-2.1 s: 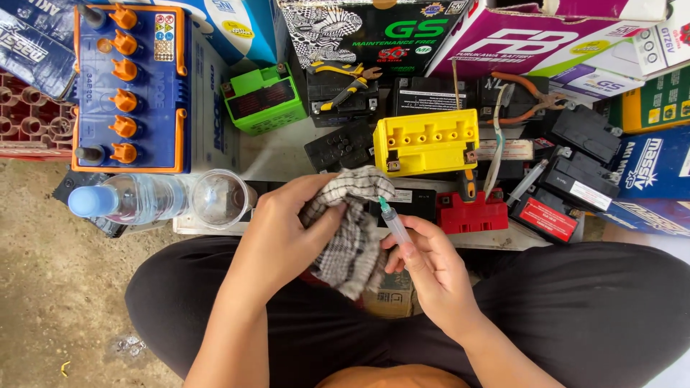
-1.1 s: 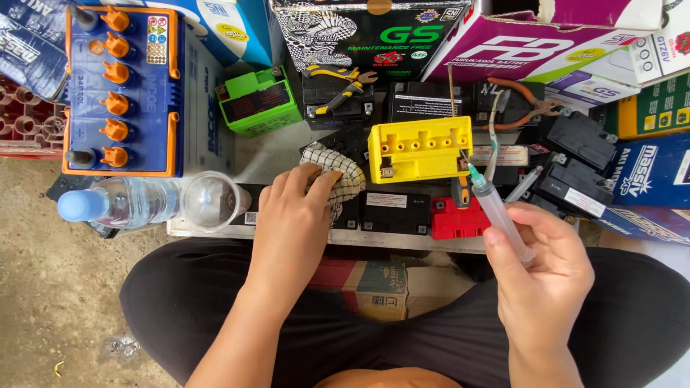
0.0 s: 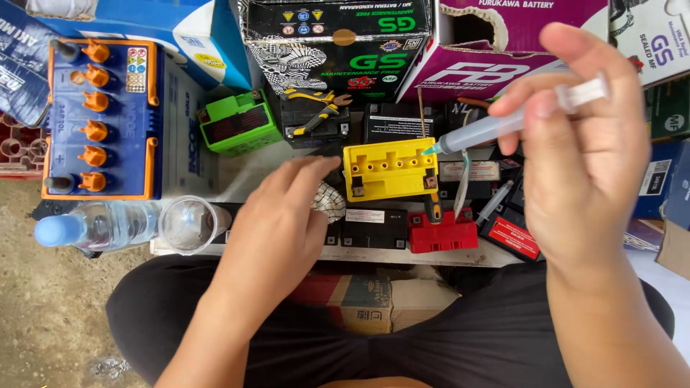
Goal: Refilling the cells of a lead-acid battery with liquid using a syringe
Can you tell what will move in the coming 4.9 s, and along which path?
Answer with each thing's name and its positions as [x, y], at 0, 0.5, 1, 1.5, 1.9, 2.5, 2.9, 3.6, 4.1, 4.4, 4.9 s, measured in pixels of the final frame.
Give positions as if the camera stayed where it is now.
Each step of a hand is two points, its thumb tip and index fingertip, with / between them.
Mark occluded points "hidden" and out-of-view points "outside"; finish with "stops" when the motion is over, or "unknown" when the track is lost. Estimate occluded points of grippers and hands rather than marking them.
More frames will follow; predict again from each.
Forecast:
clear syringe with green needle hub: [512, 122] [489, 106] [466, 103] [444, 109] [436, 108] [446, 101] [448, 102] [454, 98] [455, 96] [458, 96] [460, 94]
left hand: [309, 214]/[331, 161] [349, 143]/[377, 111] [356, 133]/[384, 106] [415, 139]/[423, 111] [408, 132]/[422, 112] [421, 126]/[435, 104] [423, 123]/[436, 109] [427, 121]/[438, 107] [427, 118]/[439, 110] [430, 120]/[444, 109] [429, 121]/[447, 101]
right hand: [534, 95]/[552, 32] [495, 91]/[525, 18] [463, 101]/[483, 26] [438, 119]/[441, 45] [450, 101]/[438, 71] [454, 94]/[449, 66] [467, 97]/[466, 68] [468, 86]/[477, 66] [472, 77]/[480, 66] [478, 77]/[488, 63] [481, 72]/[488, 64]

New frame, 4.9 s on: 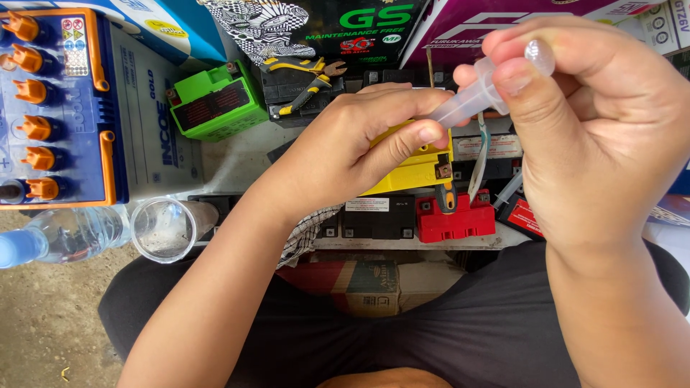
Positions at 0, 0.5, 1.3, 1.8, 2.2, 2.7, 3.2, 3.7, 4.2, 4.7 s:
clear syringe with green needle hub: [474, 97] [492, 107] [451, 140] [119, 162] [40, 184] [108, 168] [183, 156] [214, 143] [216, 141] [219, 140]
left hand: [435, 134]/[457, 106] [451, 141]/[470, 112] [348, 191]/[384, 144] [42, 231]/[38, 167] outside [13, 207]/[11, 171] outside/[29, 177] outside/[34, 217] outside/[55, 221] outside/[61, 222]
right hand: [501, 67]/[512, 53] [527, 77]/[547, 61] [555, 119]/[534, 65] [174, 98]/[192, 67] [88, 128]/[115, 96] [95, 139]/[112, 103] [187, 127]/[190, 73] [228, 124]/[233, 39] [235, 123]/[236, 41] [239, 121]/[239, 43]

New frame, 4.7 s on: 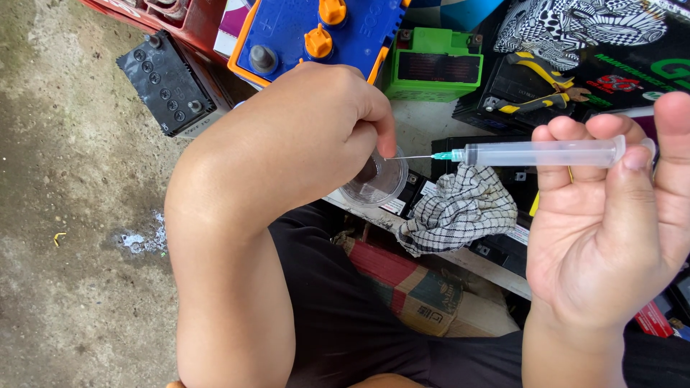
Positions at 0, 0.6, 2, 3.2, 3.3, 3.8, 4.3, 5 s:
clear syringe with green needle hub: [543, 153] [542, 159] [543, 169] outside outside outside outside outside
black and white checkered cloth: [459, 210] [459, 210] [459, 210] [486, 208] [490, 213] [532, 211] stops
left hand: [346, 139]/[379, 155] [353, 148]/[377, 139] [372, 149]/[381, 144] [460, 230]/[461, 227] [463, 233]/[467, 230] [564, 267]/[599, 203] [626, 289]/[672, 183] [629, 275]/[662, 202]
right hand: [631, 158]/[672, 98] [632, 161]/[670, 104] [627, 172]/[669, 127] outside outside outside outside outside

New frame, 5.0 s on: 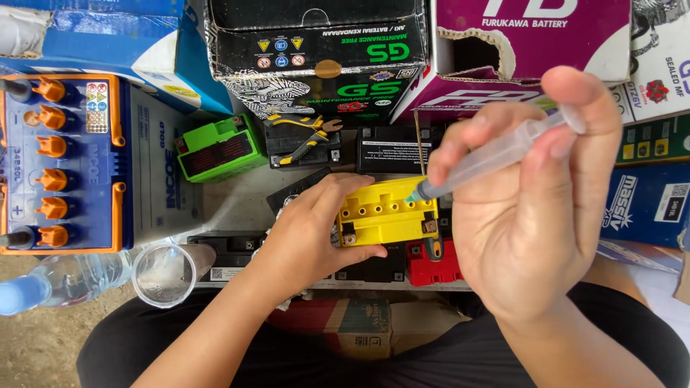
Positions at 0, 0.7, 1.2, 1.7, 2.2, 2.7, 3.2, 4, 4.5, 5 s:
clear syringe with green needle hub: [491, 158] [457, 162] [430, 163] [413, 163] [416, 157] [415, 150] [493, 150] [443, 150] [446, 145] [447, 143]
right hand: [556, 137]/[558, 70] [488, 164]/[468, 130] [452, 163]/[424, 139] [431, 158]/[402, 152] [439, 148]/[405, 153] [438, 141]/[404, 149] [546, 147]/[494, 138] [473, 136]/[430, 145] [486, 122]/[435, 143] [491, 122]/[436, 143]

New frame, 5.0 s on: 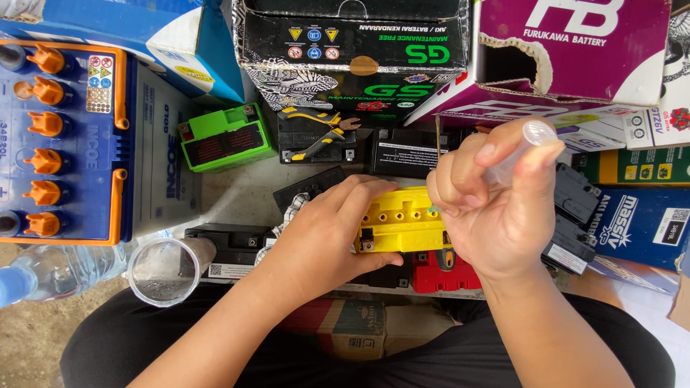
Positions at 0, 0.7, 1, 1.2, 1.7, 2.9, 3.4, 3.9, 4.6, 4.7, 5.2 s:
clear syringe with green needle hub: [502, 165] [506, 165] [509, 166] [509, 165] [507, 156] [469, 148] [462, 149] stops
left hand: [395, 259]/[389, 188] [395, 259]/[389, 188] [394, 259]/[390, 188] [396, 260]/[391, 188] [427, 212]/[431, 172] [436, 201]/[446, 171] [436, 202]/[443, 181] [437, 202]/[445, 185] [441, 200]/[443, 185] [440, 200]/[445, 181] [436, 198]/[438, 180]
right hand: [556, 148]/[490, 162] [564, 147]/[494, 164] [569, 149]/[496, 162] [569, 149]/[497, 162] [562, 136]/[491, 150] [509, 113]/[459, 93] [494, 116]/[456, 90] [502, 115]/[464, 89] [525, 119]/[470, 92] [522, 119]/[469, 90] [518, 118]/[468, 85]

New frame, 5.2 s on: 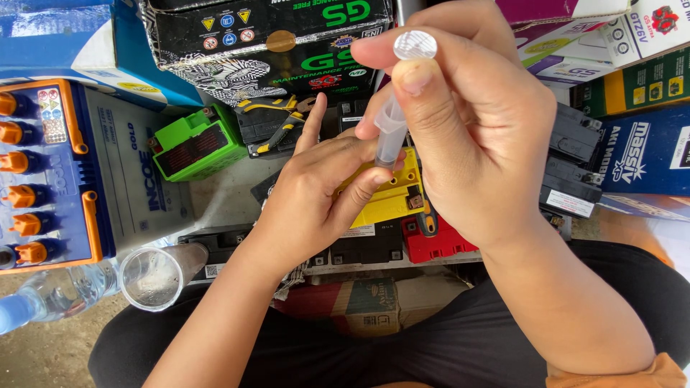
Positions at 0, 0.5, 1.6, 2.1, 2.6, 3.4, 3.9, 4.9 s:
clear syringe with green needle hub: [394, 123] [406, 118] [386, 145] [130, 187] [114, 214] [138, 219] [151, 223] [161, 203]
left hand: [389, 176]/[390, 158] [391, 175]/[389, 166] [301, 186]/[304, 138] outside outside outside outside outside
right hand: [405, 77]/[367, 55] [412, 78]/[369, 49] [478, 112]/[403, 106] [163, 169]/[128, 182] [104, 189]/[113, 196] [116, 184]/[114, 182] [153, 203]/[142, 196] [178, 187]/[150, 175]

